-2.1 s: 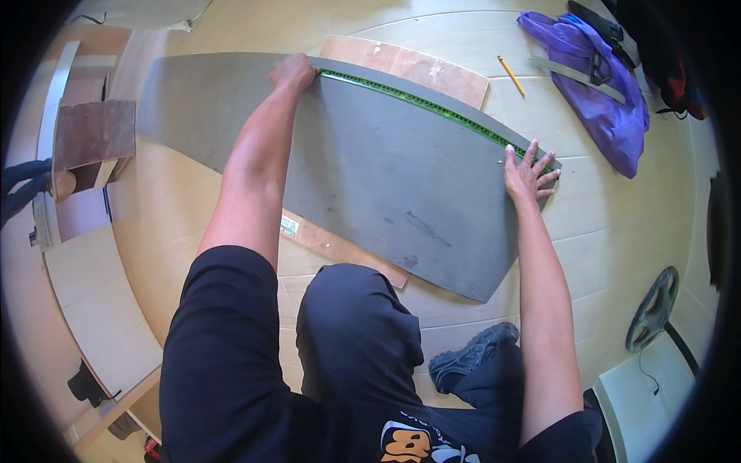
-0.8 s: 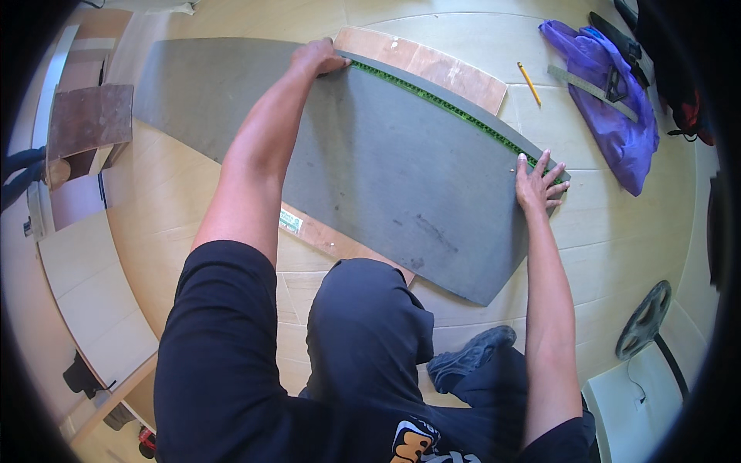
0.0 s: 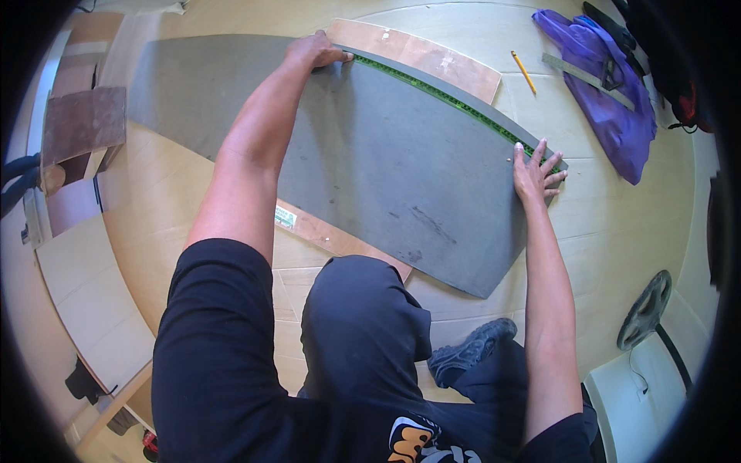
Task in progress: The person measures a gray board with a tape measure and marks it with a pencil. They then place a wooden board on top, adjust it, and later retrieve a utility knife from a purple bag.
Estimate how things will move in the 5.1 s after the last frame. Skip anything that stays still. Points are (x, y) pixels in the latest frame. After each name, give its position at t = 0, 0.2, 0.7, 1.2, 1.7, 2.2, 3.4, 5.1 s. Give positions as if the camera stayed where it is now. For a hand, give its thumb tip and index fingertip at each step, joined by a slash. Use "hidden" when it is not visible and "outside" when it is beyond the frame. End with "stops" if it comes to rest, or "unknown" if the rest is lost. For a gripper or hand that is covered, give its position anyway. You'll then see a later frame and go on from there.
left hand: (350, 58)/(319, 41) (350, 56)/(319, 40) (345, 52)/(314, 42) (343, 51)/(310, 42) (345, 55)/(318, 56) (350, 55)/(317, 44) (335, 52)/(313, 52) (339, 55)/(320, 55)

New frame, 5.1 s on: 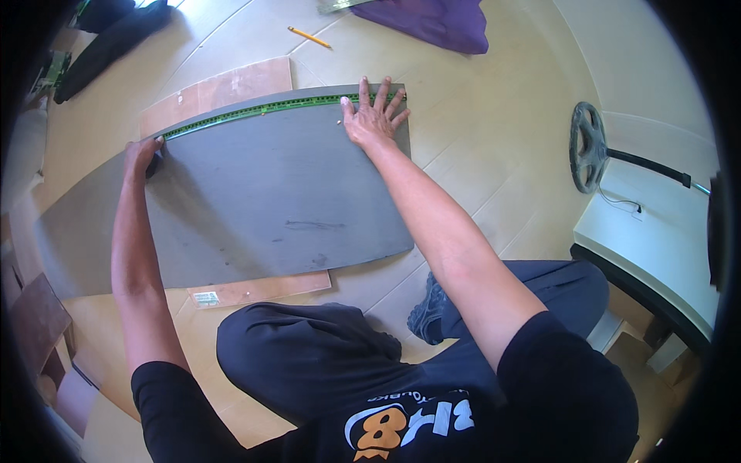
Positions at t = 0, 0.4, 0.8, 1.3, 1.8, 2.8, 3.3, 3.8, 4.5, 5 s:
yellow pencil: (309, 37) (309, 37) (309, 37) (309, 37) (309, 37) (219, 52) (182, 96) (184, 99) (182, 103) (179, 104)
right hand: (346, 101)/(368, 80) (346, 97)/(367, 76) (352, 94)/(373, 73) (354, 93)/(376, 72) (357, 67)/(374, 45) (231, 70)/(235, 66) (175, 112)/(179, 110) (179, 115)/(179, 114) stops

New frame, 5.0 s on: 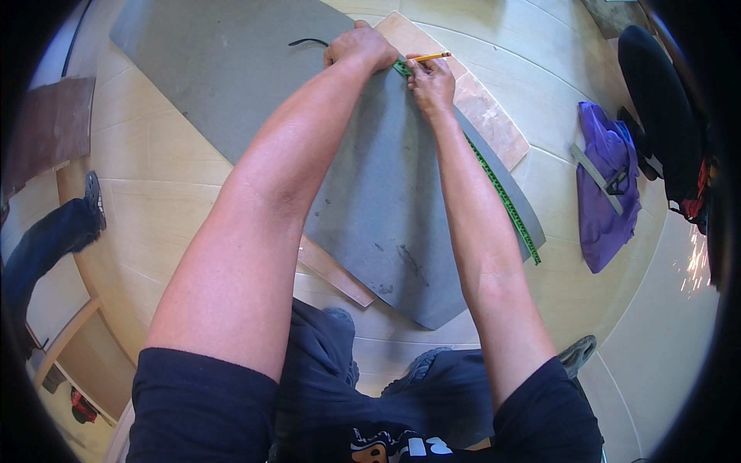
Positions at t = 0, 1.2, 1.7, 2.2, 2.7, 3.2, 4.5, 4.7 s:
green tape measure: (474, 148) (472, 147) (470, 145) (412, 82) (449, 140) (383, 245) (355, 241) (353, 238)
yellow pencil: (428, 57) (429, 58) (430, 58) (446, 57) (505, 234) (470, 292) (405, 279) (405, 279)
left hand: (385, 53)/(356, 31) (386, 54)/(356, 31) (385, 55)/(355, 31) (381, 52)/(352, 30) (381, 58)/(358, 35) (278, 187)/(262, 186) (235, 157)/(212, 157) (238, 149)/(216, 148)
right hand: (408, 61)/(409, 58) (409, 61)/(410, 60) (409, 62)/(410, 61) (423, 55)/(421, 56) (495, 241)/(501, 240) (478, 306)/(478, 299) (401, 287)/(411, 285) (403, 286)/(410, 286)

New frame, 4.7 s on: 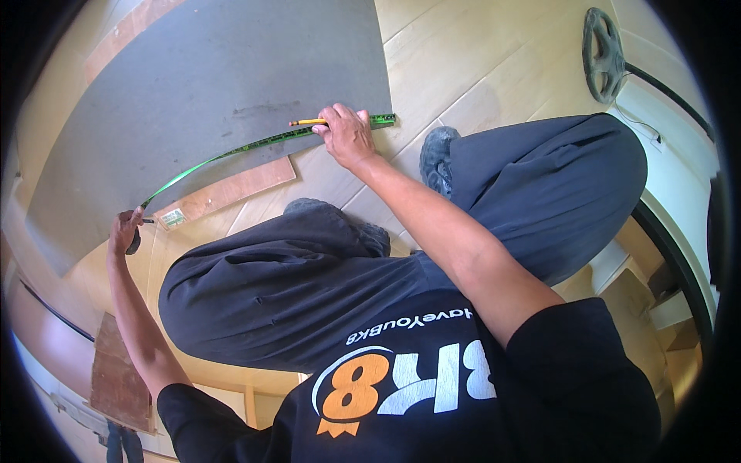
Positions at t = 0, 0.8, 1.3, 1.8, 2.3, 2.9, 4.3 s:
green tape measure: (245, 148) (236, 159) (227, 154) (237, 152) (239, 154) (237, 154) (224, 147)
yellow pencil: (308, 122) (323, 117) (336, 106) (334, 109) (318, 118) (332, 113) (212, 121)
left hand: (140, 208)/(137, 224) (147, 198)/(139, 214) (149, 187)/(142, 196) (150, 191)/(143, 197) (143, 195)/(138, 206) (155, 187)/(142, 207) (158, 179)/(151, 178)
right hand: (316, 129)/(323, 120) (320, 126)/(330, 120) (327, 121)/(339, 115) (330, 122)/(341, 116) (320, 128)/(331, 120) (328, 125)/(338, 118) (218, 142)/(224, 136)

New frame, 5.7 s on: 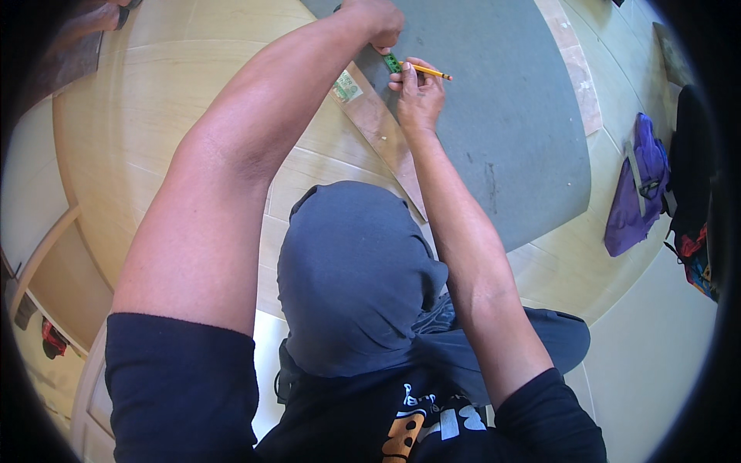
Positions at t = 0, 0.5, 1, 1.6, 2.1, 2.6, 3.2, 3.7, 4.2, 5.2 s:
green tape measure: (393, 65) (392, 64) (392, 64) (392, 64) (393, 64) (403, 81) (495, 247) (492, 235) stops
yellow pencil: (426, 71) (426, 70) (426, 71) (427, 73) (427, 72) (431, 94) (435, 152) (421, 148) (378, 28) (373, 37)
left hand: (380, 39)/(378, 34) (379, 39)/(378, 33) (380, 40)/(379, 32) (380, 40)/(378, 33) (379, 39)/(378, 33) (378, 50)/(374, 34) (361, 160)/(348, 144) (422, 152)/(422, 148) (378, 29)/(372, 22) (381, 39)/(380, 37)

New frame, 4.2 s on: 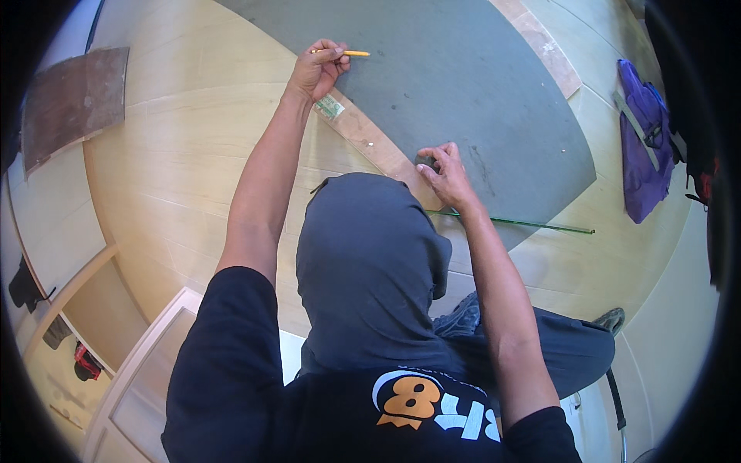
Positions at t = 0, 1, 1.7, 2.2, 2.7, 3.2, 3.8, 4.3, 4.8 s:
yellow pencil: (344, 52) (344, 61) (347, 66) (347, 62) (340, 64) (347, 62) (347, 62) (339, 68) (342, 68)
left hand: (344, 53)/(338, 48) (352, 61)/(350, 60) (354, 64)/(354, 64) (355, 61)/(354, 61) (347, 61)/(345, 59) (354, 62)/(353, 62) (354, 63)/(353, 63) (346, 68)/(343, 65) (348, 69)/(348, 65)

